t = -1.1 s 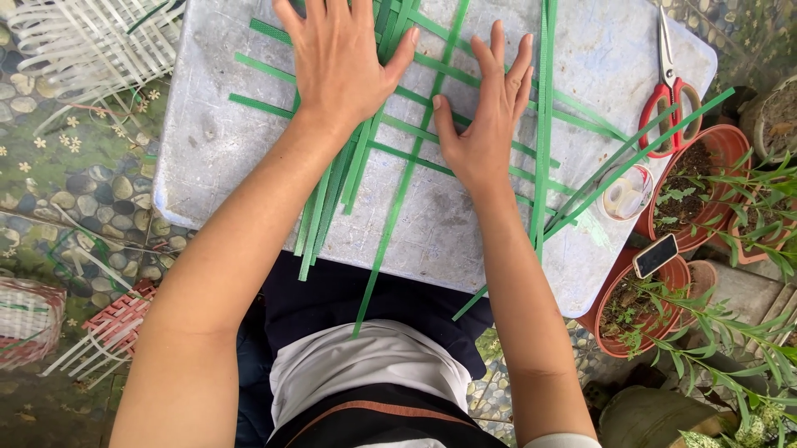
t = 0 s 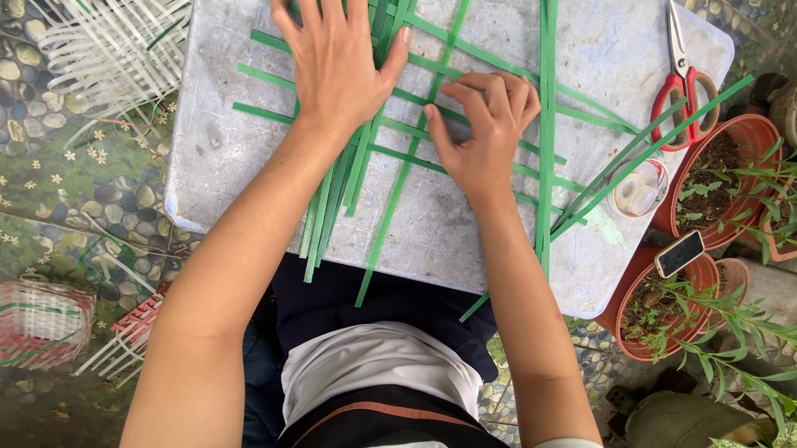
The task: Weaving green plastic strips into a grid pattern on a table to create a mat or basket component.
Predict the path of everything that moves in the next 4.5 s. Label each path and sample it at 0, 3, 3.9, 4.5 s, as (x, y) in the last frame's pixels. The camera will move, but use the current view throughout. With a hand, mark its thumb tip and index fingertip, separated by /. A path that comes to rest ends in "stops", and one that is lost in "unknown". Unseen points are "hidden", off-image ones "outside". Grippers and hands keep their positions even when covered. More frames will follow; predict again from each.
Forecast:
light green plastic strip: (421, 127) (385, 118) stops
right hand: (434, 97)/(441, 92) (397, 105)/(400, 80) (355, 131)/(375, 74) (384, 114)/(389, 60)

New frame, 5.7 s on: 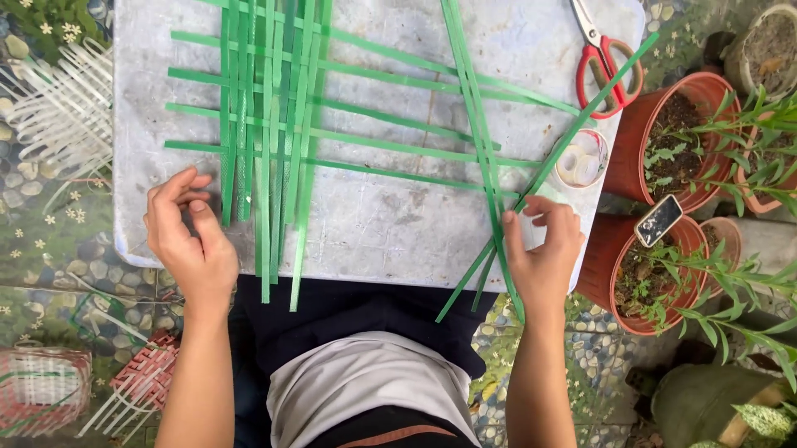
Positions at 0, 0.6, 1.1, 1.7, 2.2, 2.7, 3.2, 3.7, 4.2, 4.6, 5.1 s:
dark green plastic strip: (476, 127) (470, 131) (498, 132) (349, 132) (335, 130) (510, 137) (356, 329) (416, 304) (435, 285) (436, 280) (433, 254)
left hand: (192, 200)/(195, 173) (195, 198)/(194, 172) (195, 199)/(193, 172) (190, 201)/(190, 174) (192, 202)/(191, 176) (153, 221)/(165, 177) (299, 245)/(320, 236) (342, 162)/(323, 153) (343, 138)/(363, 123) stops
right hand: (508, 213)/(522, 210) (502, 196)/(503, 201) (505, 174)/(508, 166) (342, 145)/(342, 151) (326, 147)/(329, 158) (508, 220)/(497, 206) (426, 383)/(421, 393) (407, 294)/(398, 255) (422, 254)/(419, 225) (428, 244)/(423, 216) (421, 209)/(414, 173)

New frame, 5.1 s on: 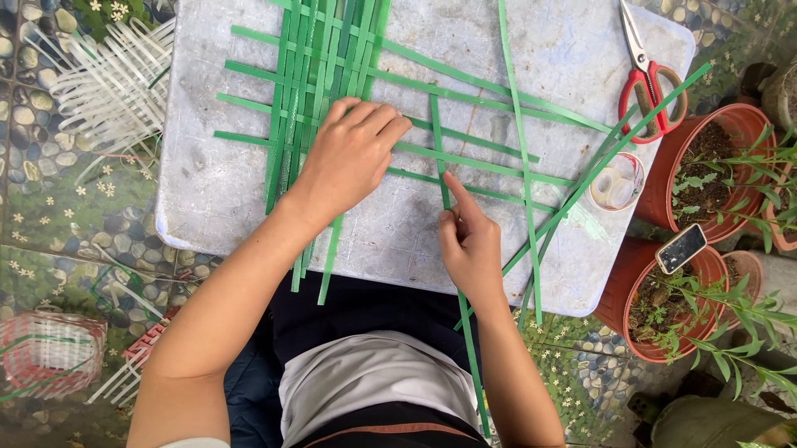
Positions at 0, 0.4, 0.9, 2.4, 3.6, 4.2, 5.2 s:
dark green plastic strip: (457, 261) (459, 233) (463, 231) (461, 298) (437, 133) (430, 125) (431, 121)
left hand: (382, 142)/(403, 132) (381, 143)/(403, 131) (380, 142)/(402, 131) (341, 115)/(380, 85) (347, 75)/(354, 40) (344, 75)/(332, 23) (340, 82)/(329, 38)
right hand: (451, 216)/(447, 179) (455, 209)/(457, 185) (460, 201)/(460, 185) (461, 286)/(452, 269) (411, 75)/(411, 54) (406, 71)/(409, 52) (399, 78)/(409, 41)

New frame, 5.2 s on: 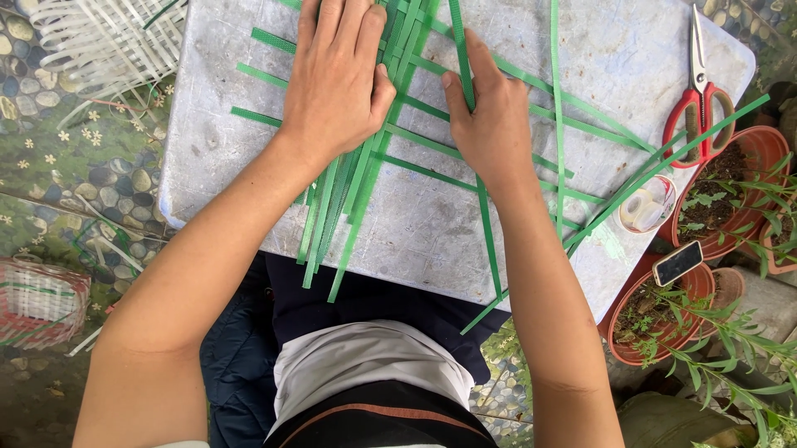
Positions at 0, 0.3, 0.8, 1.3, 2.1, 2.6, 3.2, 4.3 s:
dark green plastic strip: (474, 124) (490, 190) (463, 336) (456, 333) (463, 307) (449, 300) (459, 288) (473, 261)
left hand: (382, 69)/(377, 17) (378, 67)/(381, 13) (382, 76)/(388, 58) (386, 144)/(387, 109) (369, 172)/(408, 132) (374, 178)/(401, 143) (374, 178)/(403, 140) (422, 132)/(434, 69)
right hand: (448, 72)/(465, 30) (480, 120)/(482, 65) (456, 319)/(454, 279) (442, 309)/(439, 266) (450, 278)/(454, 246) (443, 267)/(442, 230) (462, 255)/(464, 220) (465, 230)/(475, 240)

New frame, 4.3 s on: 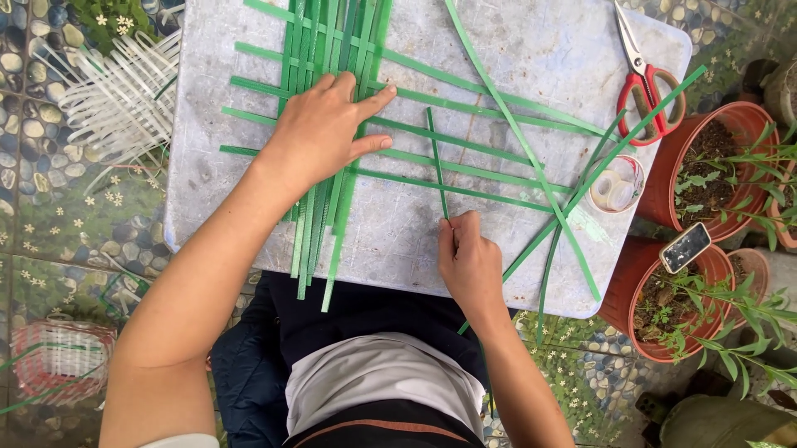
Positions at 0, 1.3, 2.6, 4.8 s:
dark green plastic strip: (456, 255) (439, 258) (412, 199) (376, 138)
left hand: (388, 142)/(392, 88) (381, 117)/(391, 91) (380, 64)/(395, 9) unknown
right hand: (444, 228)/(454, 235) (438, 201)/(425, 199) (406, 223)/(394, 236) (493, 202)/(490, 182)

